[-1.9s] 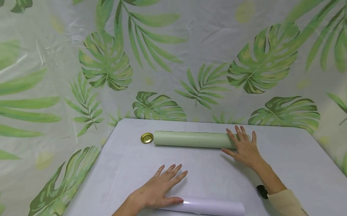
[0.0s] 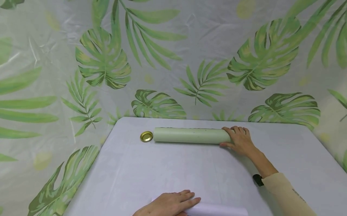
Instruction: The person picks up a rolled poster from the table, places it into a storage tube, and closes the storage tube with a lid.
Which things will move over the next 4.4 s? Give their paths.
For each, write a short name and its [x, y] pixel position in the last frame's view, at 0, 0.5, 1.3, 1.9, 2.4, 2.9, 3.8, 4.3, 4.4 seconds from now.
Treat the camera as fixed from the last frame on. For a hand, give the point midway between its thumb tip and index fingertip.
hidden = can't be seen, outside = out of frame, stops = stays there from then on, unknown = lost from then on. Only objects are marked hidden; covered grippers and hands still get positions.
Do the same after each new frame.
light green storage tube: [199, 136] [202, 136] [220, 131] [233, 132] [235, 135] [227, 138] [220, 140] [218, 141] [217, 143]
rolled white poster: [201, 210] [200, 207] [166, 172] [142, 153] [132, 146] [136, 145] [142, 148] [144, 148] [145, 148]
left hand: [198, 205] [195, 201] [163, 171] [139, 154] [131, 148] [136, 146] [141, 148] stops
right hand: [223, 136] [226, 135] [249, 133] [260, 135] [264, 138] [258, 139] [250, 140] [248, 142] [248, 142]

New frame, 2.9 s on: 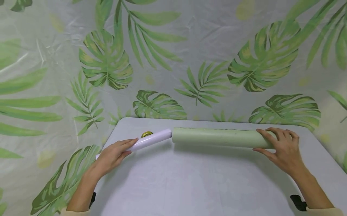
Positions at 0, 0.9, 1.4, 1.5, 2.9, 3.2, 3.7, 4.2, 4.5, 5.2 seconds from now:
light green storage tube: [228, 138] [221, 140] [218, 142] [218, 143] [208, 147] [207, 149] [207, 149] [208, 149] [209, 149] [215, 146]
rolled white poster: [138, 145] [143, 147] [145, 147] [147, 147] [151, 150] [151, 152] [151, 153] [151, 153] [152, 152] [154, 145]
left hand: [137, 145] [142, 148] [142, 148] [142, 149] [150, 150] [151, 150] [153, 152] [154, 152] [155, 151] [123, 137]
right hand: [258, 140] [251, 141] [249, 142] [248, 143] [242, 145] [239, 147] [240, 148] [241, 147] [242, 146] [247, 146]

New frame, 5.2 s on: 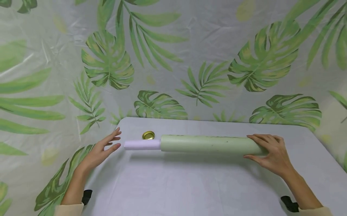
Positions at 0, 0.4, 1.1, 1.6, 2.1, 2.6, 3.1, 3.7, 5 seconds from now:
light green storage tube: [215, 145] [215, 145] [215, 145] [212, 145] [208, 147] [205, 147] [204, 146] [204, 147] [216, 147]
left hand: [124, 136] [128, 141] [133, 143] [140, 143] [147, 145] [152, 147] [154, 147] [148, 143] [154, 135]
right hand: [247, 145] [248, 146] [247, 147] [244, 146] [240, 147] [237, 146] [236, 146] [237, 146] [249, 149]

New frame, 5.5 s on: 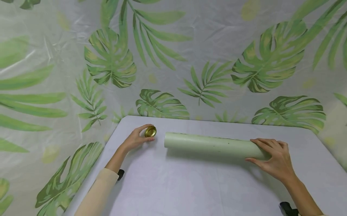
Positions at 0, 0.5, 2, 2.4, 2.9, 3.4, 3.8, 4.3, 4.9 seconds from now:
light green storage tube: [217, 146] [213, 145] [210, 148] [207, 149] [207, 149] [206, 149] [208, 150] [210, 150] [206, 150]
round gold lid: [151, 132] [154, 135] [158, 143] [158, 142] [157, 143] [156, 144] [158, 144] [159, 145] hidden
left hand: [156, 131] [160, 134] [164, 141] [165, 141] [163, 140] [164, 142] [165, 143] [167, 143] [163, 140]
right hand: [250, 148] [246, 148] [241, 150] [241, 153] [238, 152] [237, 153] [239, 153] [241, 153] [237, 151]

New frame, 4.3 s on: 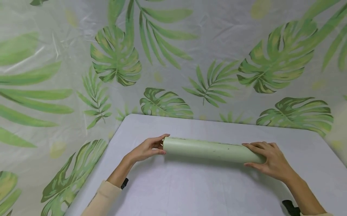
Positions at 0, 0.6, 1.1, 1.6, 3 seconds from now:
light green storage tube: [214, 151] [210, 150] [209, 149] [208, 150] [201, 144]
right hand: [246, 154] [241, 152] [239, 152] [238, 153] [229, 144]

